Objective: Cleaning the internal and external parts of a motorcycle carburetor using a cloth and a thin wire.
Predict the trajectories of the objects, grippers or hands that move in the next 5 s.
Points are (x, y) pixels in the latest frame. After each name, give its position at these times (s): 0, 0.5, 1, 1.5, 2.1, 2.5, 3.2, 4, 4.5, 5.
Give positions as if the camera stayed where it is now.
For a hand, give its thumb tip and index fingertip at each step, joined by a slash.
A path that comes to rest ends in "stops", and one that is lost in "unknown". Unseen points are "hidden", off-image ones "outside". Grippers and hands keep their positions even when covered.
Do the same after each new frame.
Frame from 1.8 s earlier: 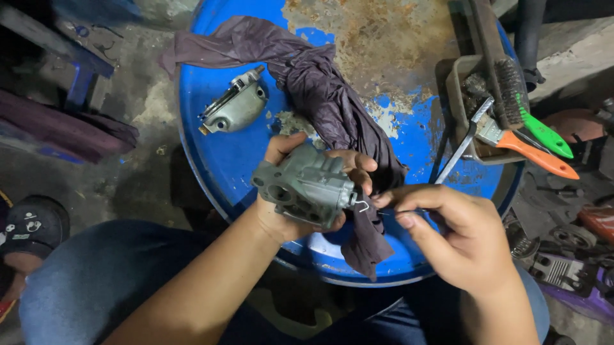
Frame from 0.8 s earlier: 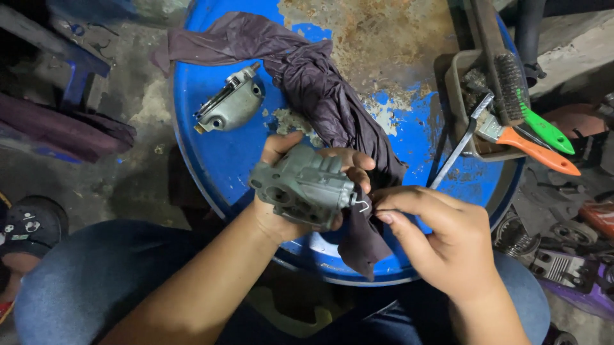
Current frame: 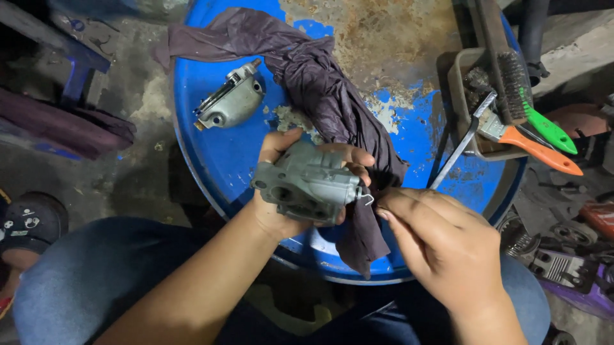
grey metal carburetor body: (307, 183) (311, 186) (310, 189) (294, 186) (299, 188) (301, 189) (305, 191) (302, 188) (300, 188) (306, 186)
thin cleaning wire: (378, 206) (386, 205) (389, 205) (404, 207) (391, 208) (386, 208) (383, 204) (382, 205) (381, 205) (416, 199)
right hand: (386, 214)/(383, 207) (393, 210)/(389, 208) (392, 211)/(388, 209) (407, 209)/(403, 209) (399, 211)/(394, 208) (393, 212)/(388, 210) (384, 208)/(382, 203) (385, 209)/(381, 206) (383, 209)/(380, 206) (415, 204)/(412, 201)

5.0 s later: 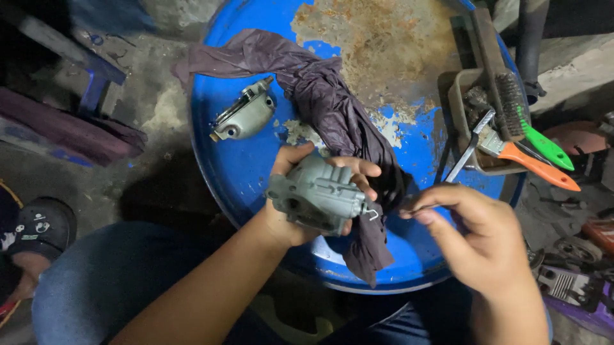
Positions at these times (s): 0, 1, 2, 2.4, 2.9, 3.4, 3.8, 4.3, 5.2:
grey metal carburetor body: (317, 195) (317, 194) (314, 192) (315, 192) (315, 191) (317, 192) (316, 190) (321, 192) (376, 192)
dark purple cloth: (326, 107) (329, 106) (327, 106) (341, 107) (353, 107) (351, 105) (346, 105) (348, 106) (345, 90)
thin cleaning wire: (420, 209) (401, 212) (400, 210) (402, 211) (404, 212) (402, 210) (401, 205) (404, 208) (449, 228)
left hand: (312, 144)/(378, 173) (313, 143)/(379, 172) (310, 142)/(376, 171) (314, 144)/(378, 172) (313, 145)/(375, 172) (312, 145)/(375, 170) (315, 143)/(371, 171) (319, 145)/(372, 173) (378, 145)/(425, 171)
right hand: (419, 214)/(416, 211) (403, 218)/(399, 215) (401, 215)/(397, 212) (403, 218)/(400, 213) (409, 216)/(403, 211) (408, 214)/(402, 206) (404, 212)/(400, 208) (408, 213)/(401, 208) (458, 232)/(451, 228)

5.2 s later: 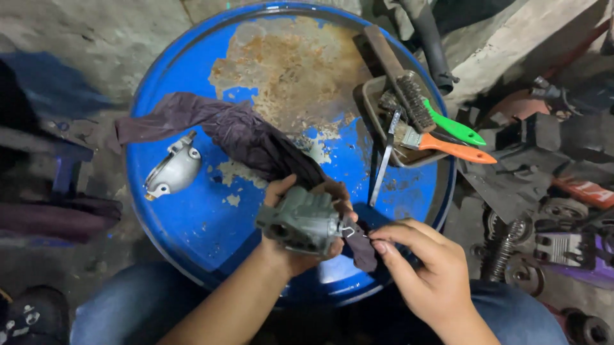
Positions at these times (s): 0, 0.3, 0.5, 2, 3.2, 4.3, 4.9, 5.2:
grey metal carburetor body: (300, 220) (295, 221) (289, 221) (307, 231) (312, 227) stops
thin cleaning wire: (372, 240) (361, 251) (358, 255) (389, 241) (388, 230) (386, 226) (389, 223) (392, 223)
left hand: (294, 176)/(341, 190) (286, 179)/(330, 192) (286, 177)/(333, 194) (299, 181)/(338, 209) stops
right hand: (380, 242)/(375, 239) (357, 288)/(345, 272) (336, 292)/(335, 284) (391, 240)/(381, 242) (393, 232)/(392, 231) (389, 229)/(386, 228) (391, 229)/(389, 226) (395, 228)/(394, 227)

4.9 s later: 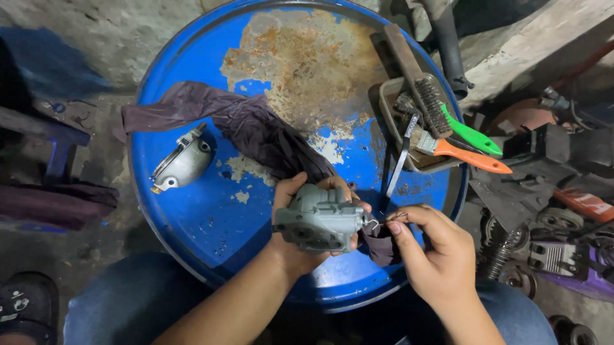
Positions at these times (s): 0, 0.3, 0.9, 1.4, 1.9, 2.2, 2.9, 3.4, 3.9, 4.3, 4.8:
grey metal carburetor body: (318, 218) (317, 219) (317, 221) (315, 220) (314, 222) (314, 218) (324, 223) (319, 222) (312, 214) (304, 219) (305, 221)
thin cleaning wire: (393, 218) (396, 217) (391, 220) (392, 222) (384, 232) (399, 219) (374, 234) (405, 222) (370, 232) (409, 225) (410, 240)
right hand: (395, 223)/(393, 221) (399, 223)/(398, 222) (391, 225)/(391, 224) (397, 227)/(395, 222) (386, 233)/(384, 232) (402, 223)/(400, 221) (373, 240)/(371, 234) (408, 225)/(412, 223) (381, 236)/(376, 232) (402, 229)/(403, 225) (410, 242)/(401, 239)

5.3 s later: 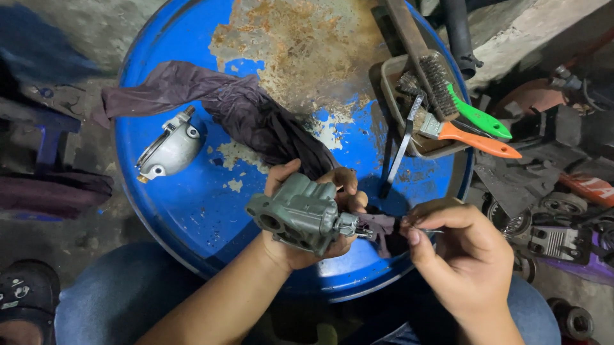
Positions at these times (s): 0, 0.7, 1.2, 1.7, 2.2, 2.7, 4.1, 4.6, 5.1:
grey metal carburetor body: (297, 214) (298, 215) (297, 214) (303, 218) (308, 218) (308, 217) (319, 214) stops
thin cleaning wire: (422, 231) (410, 231) (401, 231) (388, 235) (396, 227) (397, 237) (397, 220) (399, 214) (399, 212)
left hand: (294, 161)/(349, 188) (299, 162)/(352, 188) (296, 162)/(348, 188) (304, 164)/(357, 192) (308, 165)/(359, 193) (307, 165)/(358, 189) (305, 161)/(362, 181) stops
right hand: (412, 233)/(421, 228) (386, 239)/(395, 234) (396, 231)/(397, 227) (391, 241)/(392, 237) (396, 232)/(394, 226) (403, 241)/(400, 235) (392, 225)/(395, 225) (398, 222)/(399, 216) (401, 227)/(394, 223)

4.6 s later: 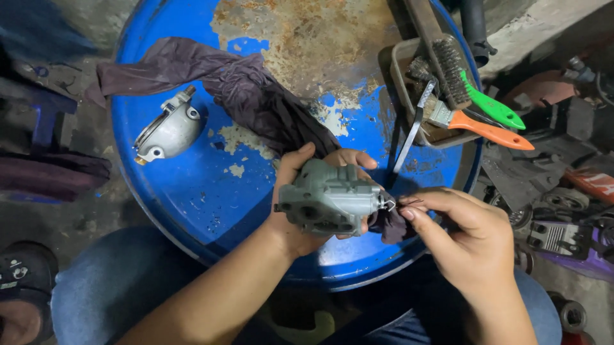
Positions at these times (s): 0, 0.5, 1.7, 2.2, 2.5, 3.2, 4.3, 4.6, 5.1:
grey metal carburetor body: (327, 198) (326, 199) (328, 203) (327, 203) (334, 209) (334, 209) (334, 207) (331, 204) (331, 203)
thin cleaning wire: (409, 203) (409, 202) (406, 222) (406, 226) (406, 238) (405, 241) (400, 217) (398, 217) (396, 222)
left hand: (314, 145)/(371, 164) (316, 145)/(370, 165) (320, 147)/(377, 170) (323, 148)/(379, 171) (325, 153)/(373, 174) (325, 152)/(376, 172) stops
right hand: (407, 212)/(409, 206) (410, 217)/(403, 213) (424, 218)/(401, 221) (434, 210)/(401, 213) (410, 223)/(395, 212) (405, 229)/(397, 216) (407, 214)/(395, 211) (396, 229)/(390, 212) (398, 220)/(401, 213)

